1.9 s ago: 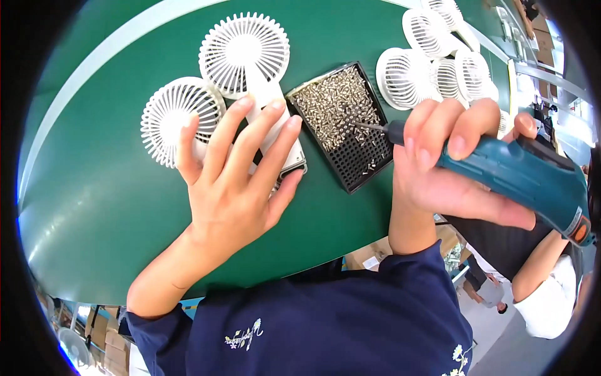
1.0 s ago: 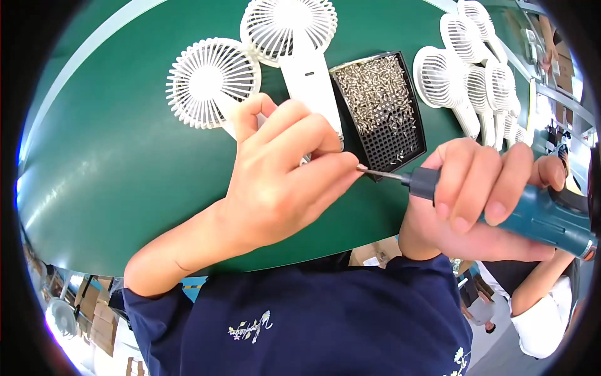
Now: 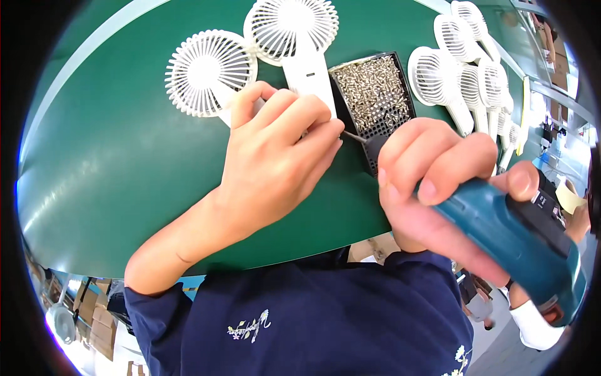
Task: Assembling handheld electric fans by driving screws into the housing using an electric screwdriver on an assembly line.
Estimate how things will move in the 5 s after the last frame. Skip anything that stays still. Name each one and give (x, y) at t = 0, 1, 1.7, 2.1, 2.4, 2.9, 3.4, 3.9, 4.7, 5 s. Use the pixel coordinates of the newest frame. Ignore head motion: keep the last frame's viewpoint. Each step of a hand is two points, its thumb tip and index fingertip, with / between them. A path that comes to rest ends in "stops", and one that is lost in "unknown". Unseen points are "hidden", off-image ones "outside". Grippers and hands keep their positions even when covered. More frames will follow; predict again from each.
teal electric screwdriver: (488, 226) (478, 222) (511, 173) (508, 175) (505, 177) (474, 245) (455, 238) (514, 186) (509, 166) (507, 164)
white handheld fan: (302, 61) (302, 58) (305, 62) (303, 66) (308, 71) (313, 65) (317, 65) (307, 71) stops
white handheld fan: (228, 100) (228, 100) (228, 100) (228, 100) (228, 100) (228, 100) (228, 100) (228, 100) (228, 100) (245, 137)
left hand: (325, 144)/(330, 131) (322, 143)/(329, 131) (304, 153)/(330, 109) (311, 158)/(332, 112) (323, 159)/(339, 107) (329, 159)/(351, 97) (329, 156)/(350, 97) (329, 180)/(359, 120) (287, 181)/(325, 118) (294, 183)/(294, 150)
right hand: (495, 304)/(544, 190) (492, 298)/(512, 175) (527, 236)/(536, 130) (524, 238)/(527, 125) (520, 246)/(529, 129) (493, 320)/(524, 224) (473, 319)/(501, 211) (526, 251)/(549, 148) (529, 226)/(534, 120) (528, 229)/(536, 118)

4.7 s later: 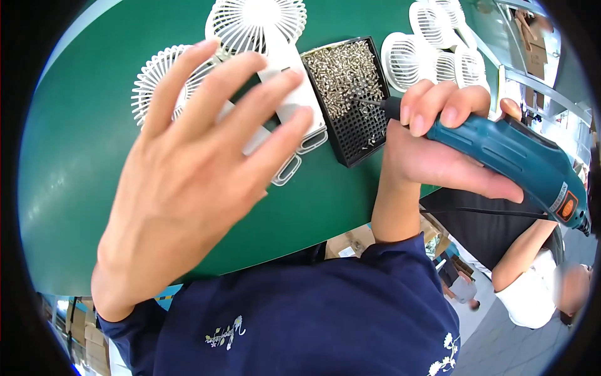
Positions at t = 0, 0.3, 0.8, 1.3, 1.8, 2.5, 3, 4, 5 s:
teal electric screwdriver: (493, 152) (491, 150) (499, 137) (490, 151) (453, 273) (443, 253) (499, 153) (497, 141) (445, 267)
white handheld fan: (211, 115) (207, 135) (207, 135) (211, 139) (212, 136) (214, 133) (215, 134) stops
left hand: (254, 181)/(291, 110) (261, 183)/(259, 146) (269, 181)/(262, 147) (265, 184)/(262, 153) unknown
right hand: (515, 212)/(520, 105) (515, 215)/(523, 103) (519, 205)/(520, 84) (510, 216)/(492, 104) (470, 337)/(508, 275) (466, 317)/(485, 223) (516, 209)/(528, 105) (508, 202)/(513, 96) (467, 322)/(478, 258)

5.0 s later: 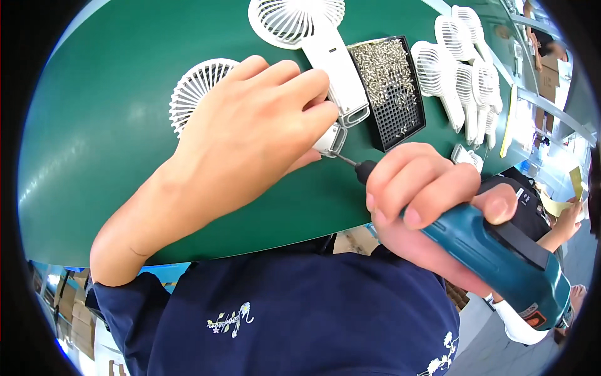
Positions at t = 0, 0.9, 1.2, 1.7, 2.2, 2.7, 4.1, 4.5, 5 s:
teal electric screwdriver: (470, 241) (505, 261) (489, 262) (491, 218) (485, 199) (490, 189) (329, 103) (316, 116) (317, 116)
white handheld fan: (320, 42) (310, 44) (277, 66) outside (491, 81) (504, 96) hidden hidden hidden
white handheld fan: (248, 115) (231, 82) (217, 103) (372, 14) (490, 107) (508, 121) hidden hidden hidden
left hand: (297, 152)/(308, 125) (248, 120)/(254, 79) (229, 142)/(241, 86) (368, 36)/outside (508, 119)/(506, 98) (518, 123)/(522, 110) unknown
right hand: (484, 306)/(505, 214) (487, 284)/(503, 225) (475, 272)/(485, 221) (482, 231)/(494, 195) (480, 219)/(481, 159) (485, 208)/(486, 153) (364, 129)/(283, 87) (351, 130)/(275, 108) (342, 132)/(268, 115)

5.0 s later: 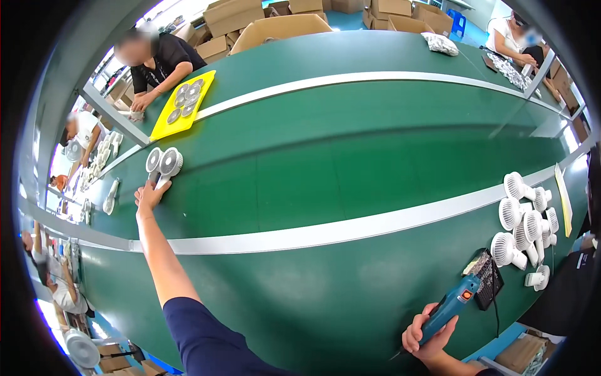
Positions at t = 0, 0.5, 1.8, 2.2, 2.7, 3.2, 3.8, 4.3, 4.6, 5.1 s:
teal electric screwdriver: (448, 308) (439, 307) (546, 275) (542, 276) (543, 288) (542, 280) (540, 293) (529, 311) (526, 311) (522, 314)
white handheld fan: (167, 169) (187, 173) (459, 291) (462, 280) (462, 280) (462, 280) (462, 280) (452, 283) (450, 280) (448, 280)
white handheld fan: (153, 166) (179, 170) (418, 284) (420, 300) stops
left hand: (170, 184)/(154, 184) (193, 184)/(190, 182) (434, 327)/(447, 297) (440, 324)/(450, 299) (443, 309)/(453, 282) (451, 313)/(457, 287) (458, 319)/(471, 300) (458, 314)/(462, 308) (456, 311)/(460, 303) (457, 307)/(460, 303)
right hand: (460, 312)/(425, 313) (454, 306)/(420, 308) (551, 287)/(540, 257) (546, 287)/(534, 262) (547, 309)/(539, 269) (549, 303)/(548, 251) (557, 303)/(550, 275) (542, 329)/(535, 296) (537, 332)/(530, 294) (522, 318)/(516, 302)

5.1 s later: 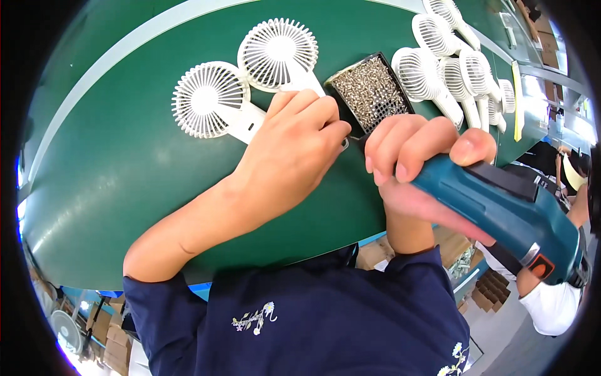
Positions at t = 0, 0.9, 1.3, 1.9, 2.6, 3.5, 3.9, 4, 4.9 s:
teal electric screwdriver: (479, 199) (496, 126) (494, 126) (494, 129) (486, 210) (501, 193) (503, 131) (502, 129) (495, 132)
white handheld fan: (297, 83) (299, 81) (298, 85) (295, 91) (295, 97) (310, 90) stops
white handheld fan: (237, 118) (237, 118) (237, 118) (237, 118) (237, 118) (237, 118) (247, 145) (251, 145) (264, 161)
left hand: (334, 147)/(339, 138) (310, 142)/(324, 99) unknown
right hand: (477, 209)/(465, 158) (525, 187)/(509, 80) (525, 186)/(509, 82) (521, 194)/(502, 76) (519, 274)/(519, 167) (525, 262)/(541, 158) (527, 190)/(511, 84) (525, 190)/(508, 84) (519, 199)/(493, 89)

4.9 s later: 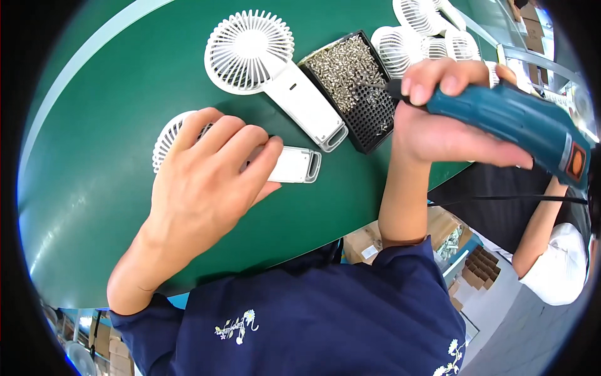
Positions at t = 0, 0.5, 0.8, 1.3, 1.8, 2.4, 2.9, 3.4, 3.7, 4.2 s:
teal electric screwdriver: (498, 115) (496, 200) (490, 192) (477, 191) (474, 186) (471, 194) (463, 203) (465, 216) (467, 213) (519, 185)
white handheld fan: (230, 157) (238, 153) (238, 155) (242, 153) (244, 157) (245, 158) (246, 160) (245, 160) (247, 159) (238, 153)
left hand: (267, 185)/(272, 147) (274, 177)/(279, 140) (274, 179)/(279, 141) (278, 180)/(282, 142) (274, 171)/(312, 149) (277, 176)/(308, 148) (278, 176)/(306, 151) (278, 177)/(306, 150) (282, 174)/(306, 150) (265, 171)/(299, 143)
right hand: (523, 187)/(496, 66) (528, 262)/(532, 158) (525, 253)/(526, 148) (518, 249)/(509, 145) (520, 247)/(511, 139) (531, 261)/(519, 144) (516, 258)/(502, 161) (506, 282)/(495, 176) (506, 283)/(490, 183) (538, 238)/(554, 152)

